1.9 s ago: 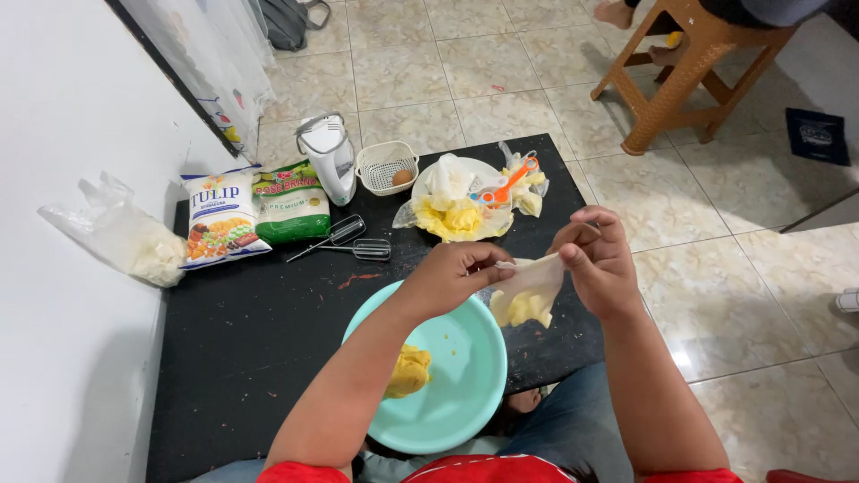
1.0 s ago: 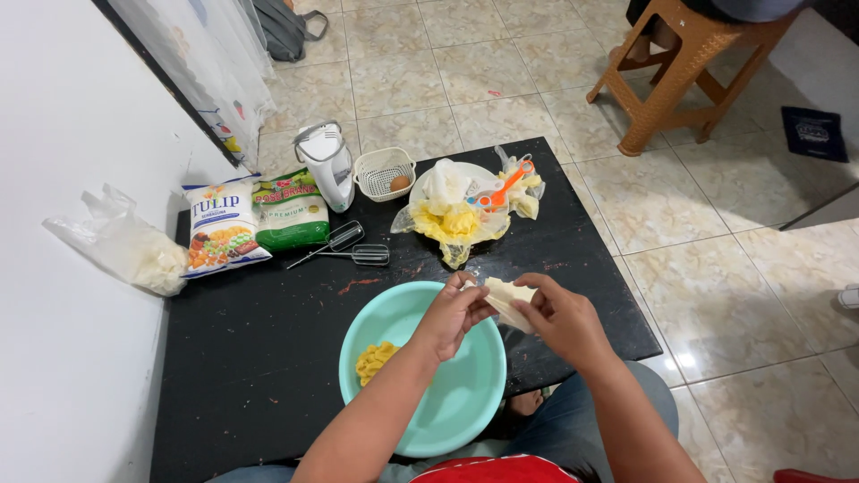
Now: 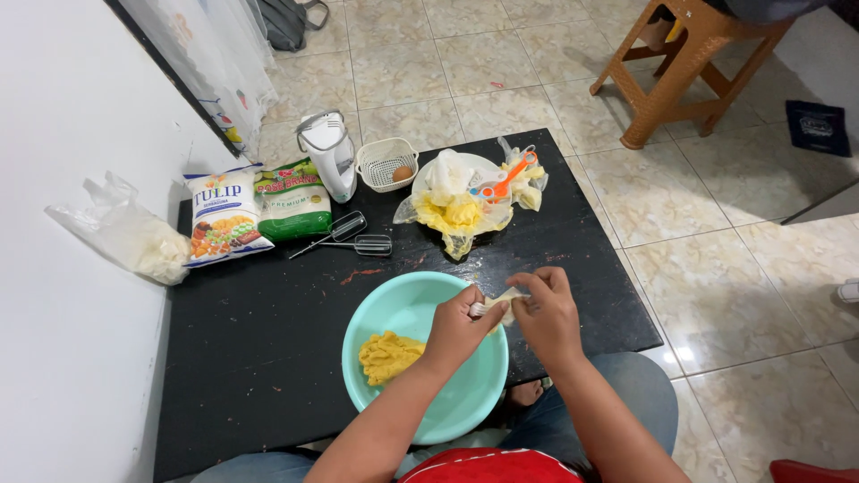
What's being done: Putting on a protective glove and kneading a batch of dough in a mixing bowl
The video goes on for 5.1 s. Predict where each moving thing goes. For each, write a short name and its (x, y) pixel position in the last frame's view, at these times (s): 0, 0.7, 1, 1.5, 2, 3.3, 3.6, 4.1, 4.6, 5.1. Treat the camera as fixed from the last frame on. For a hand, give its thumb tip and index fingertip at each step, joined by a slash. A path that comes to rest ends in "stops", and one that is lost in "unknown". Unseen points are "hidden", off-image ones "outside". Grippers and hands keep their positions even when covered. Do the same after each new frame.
white latex glove: (498, 305) (491, 296) (492, 301) (504, 322) (466, 376) (475, 300) (483, 298) (490, 304) (491, 299) (480, 325)
left hand: (503, 305)/(479, 316) (470, 291)/(475, 293) (480, 306)/(476, 292) (470, 302)/(467, 304) (468, 317)/(466, 349) (475, 362)/(465, 365) (483, 368)/(478, 369) (496, 375)/(491, 371) (491, 355)/(493, 353) (438, 307)/(446, 311)
right hand: (523, 299)/(511, 284) (516, 301)/(507, 295) (516, 302)/(503, 292) (535, 301)/(521, 308) (477, 424)/(505, 387) (464, 320)/(455, 301) (459, 322)/(457, 296) (472, 314)/(459, 289) (505, 285)/(476, 269) (507, 283)/(471, 276)

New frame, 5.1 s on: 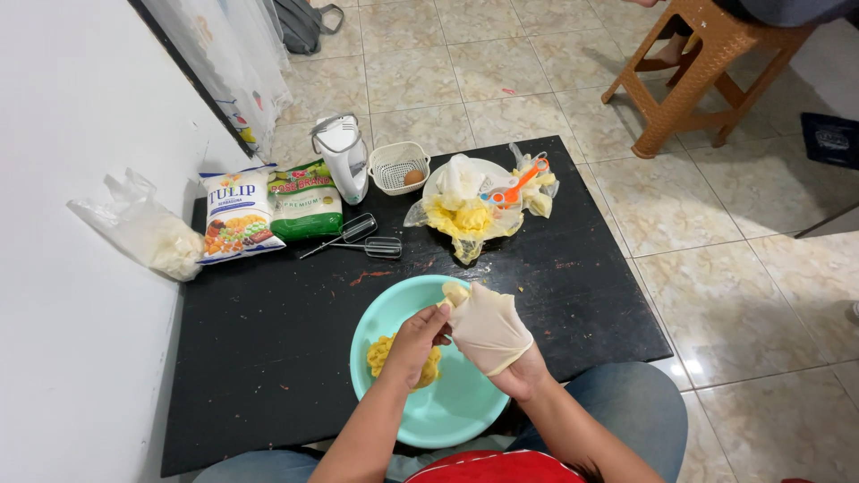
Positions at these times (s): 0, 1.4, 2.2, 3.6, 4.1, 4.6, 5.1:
white latex glove: (489, 327) (507, 309) (515, 307) (503, 299) (511, 297) (496, 299) (507, 309)
left hand: (447, 308)/(454, 312) (483, 336)/(480, 335) (481, 355)/(482, 354) (428, 308)/(425, 312) (459, 313)/(451, 312) (450, 306)/(444, 304) (495, 355)/(485, 340)
right hand: (517, 286)/(481, 277) (534, 281)/(504, 269) (546, 288)/(512, 270) (515, 304)/(507, 281) (509, 302)/(516, 289) (484, 315)/(494, 312) (518, 307)/(504, 303)

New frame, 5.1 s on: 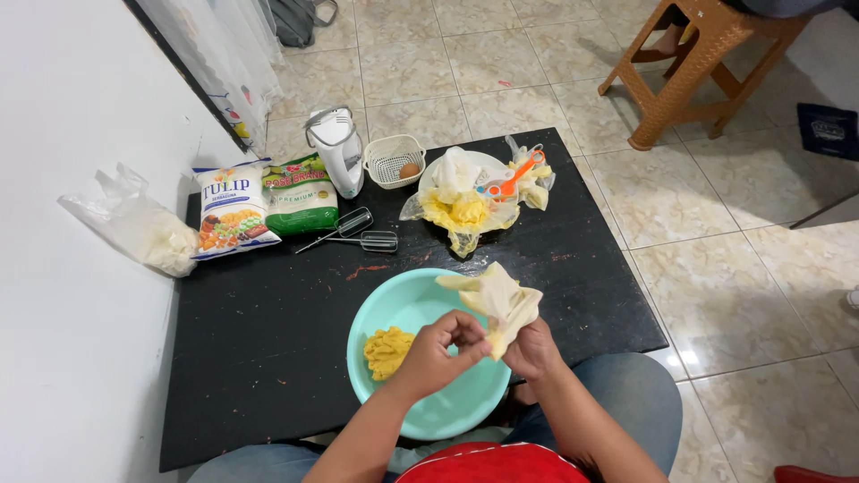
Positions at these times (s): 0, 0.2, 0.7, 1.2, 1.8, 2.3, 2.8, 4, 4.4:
white latex glove: (502, 302) (511, 303) (496, 321) (470, 322) (473, 305) (476, 294) (475, 303) (489, 307) (488, 307)
left hand: (490, 348)/(480, 333) (501, 365)/(487, 359) (448, 304)/(442, 285) (420, 288)/(408, 285) (482, 326)/(477, 314) (484, 320)/(486, 325) (504, 346)/(499, 335) (458, 333)/(456, 315) (470, 343)/(458, 357)
right hand: (513, 300)/(500, 296) (519, 308)/(510, 301) (510, 306)/(490, 309) (502, 316)/(483, 325) (493, 305)/(469, 296) (495, 305)/(474, 291) (494, 282)/(461, 272) (523, 272)/(472, 265) (518, 272)/(469, 269)

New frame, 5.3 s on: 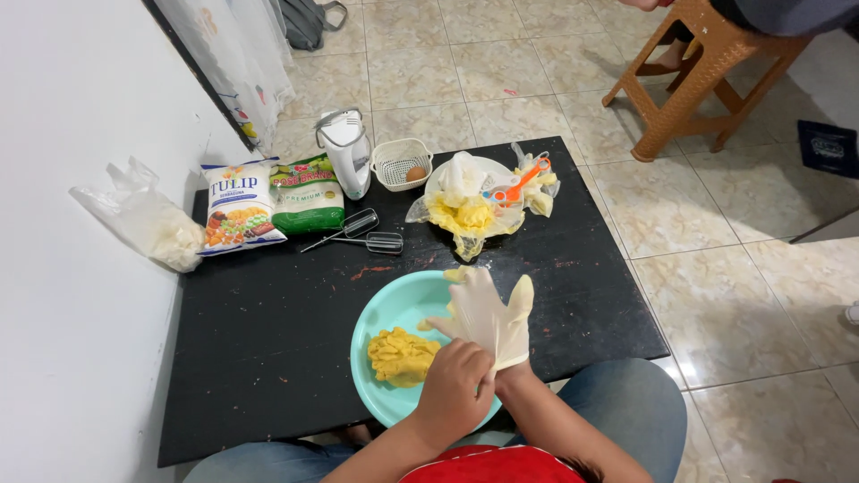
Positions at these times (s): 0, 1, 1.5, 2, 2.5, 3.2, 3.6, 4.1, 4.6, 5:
white latex glove: (486, 319) (490, 335) (499, 325) (497, 329) (495, 331) (497, 335) (498, 334) (494, 332) (502, 335) (497, 339)
left hand: (483, 367)/(483, 377) (411, 278)/(408, 270) (455, 318)/(447, 302) (460, 330)/(455, 319) (445, 333)/(449, 318) (453, 338)/(465, 336) (454, 343)/(458, 343) (448, 339)/(451, 341) (448, 346)/(445, 354) (436, 343)/(438, 347)
right hand: (527, 283)/(483, 271) (520, 283)/(469, 302) (528, 280)/(479, 278) (525, 284)/(473, 279) (523, 280)/(468, 286) (529, 283)/(462, 289) (530, 284)/(468, 296) (530, 279)/(459, 290) (536, 280)/(468, 296) (527, 280)/(467, 311)

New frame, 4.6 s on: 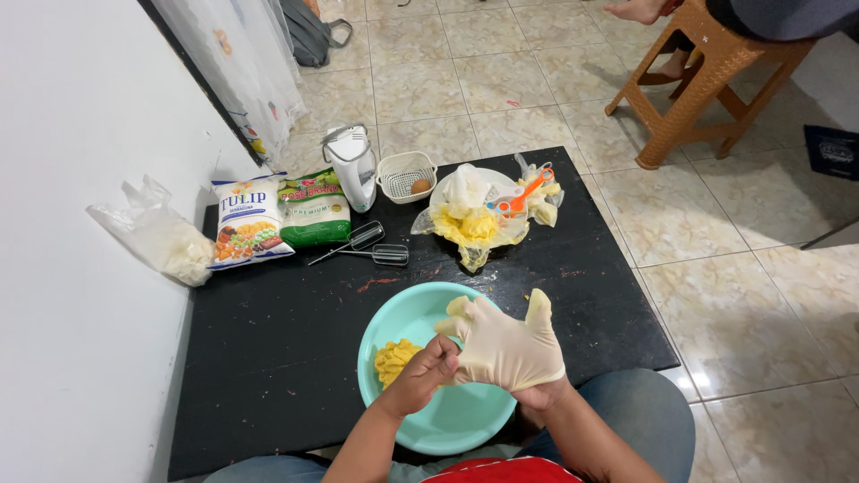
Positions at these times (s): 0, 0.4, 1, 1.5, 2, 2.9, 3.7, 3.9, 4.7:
white latex glove: (507, 346) (503, 350) (497, 354) (503, 325) (502, 325) (482, 346) (497, 321) (505, 331) (526, 319)
left hand: (455, 357)/(452, 365) (442, 355)/(444, 358) (419, 332)/(413, 327) (507, 369)/(499, 355) (512, 367)/(508, 369) (423, 286)/(432, 294) (506, 359)/(503, 357) (510, 387)/(491, 392) (477, 357)/(482, 367)
right hand: (539, 292)/(473, 307) (530, 291)/(472, 323) (516, 305)/(470, 323) (541, 288)/(488, 278) (532, 291)/(495, 284) (505, 296)/(434, 295) (534, 289)/(490, 267) (533, 292)/(501, 268) (567, 278)/(532, 256)

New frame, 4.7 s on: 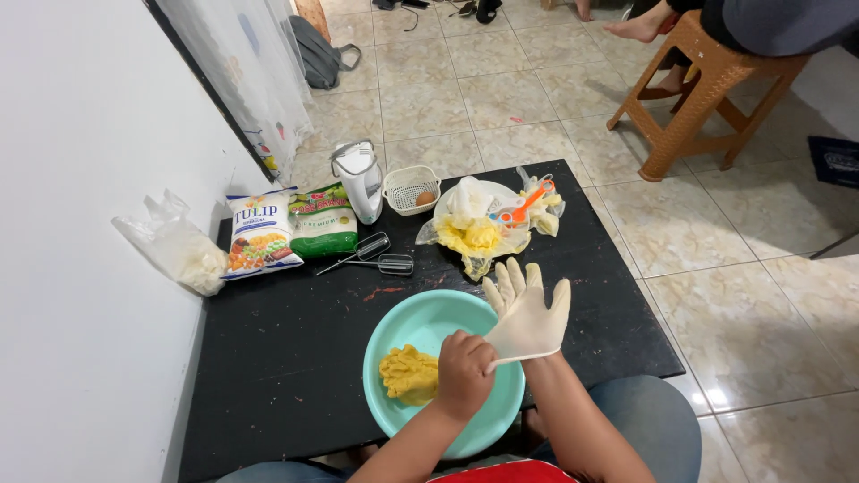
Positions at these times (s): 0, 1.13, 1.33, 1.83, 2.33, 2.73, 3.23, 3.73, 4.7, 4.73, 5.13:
white latex glove: (526, 319) (513, 318) (516, 320) (522, 303) (508, 304) (489, 307) (497, 313) (521, 308) (455, 373) (449, 373) (428, 365)
left hand: (478, 357)/(483, 366) (509, 372)/(503, 389) (484, 357)/(483, 358) (503, 364)/(523, 356) (519, 359)/(512, 367) (503, 360)/(519, 342) (515, 372)/(531, 364) (514, 382)/(503, 392) (342, 388)/(345, 372) (346, 386)/(349, 371) (357, 376)/(362, 362)
right hand: (564, 279)/(532, 260) (539, 279)/(520, 256) (552, 278)/(524, 256) (531, 268)/(535, 240) (481, 278)/(507, 247) (452, 304)/(459, 264) (475, 279)/(492, 249) (549, 263)/(542, 243) (408, 414)/(405, 330) (402, 411)/(399, 331) (385, 394)/(394, 335)

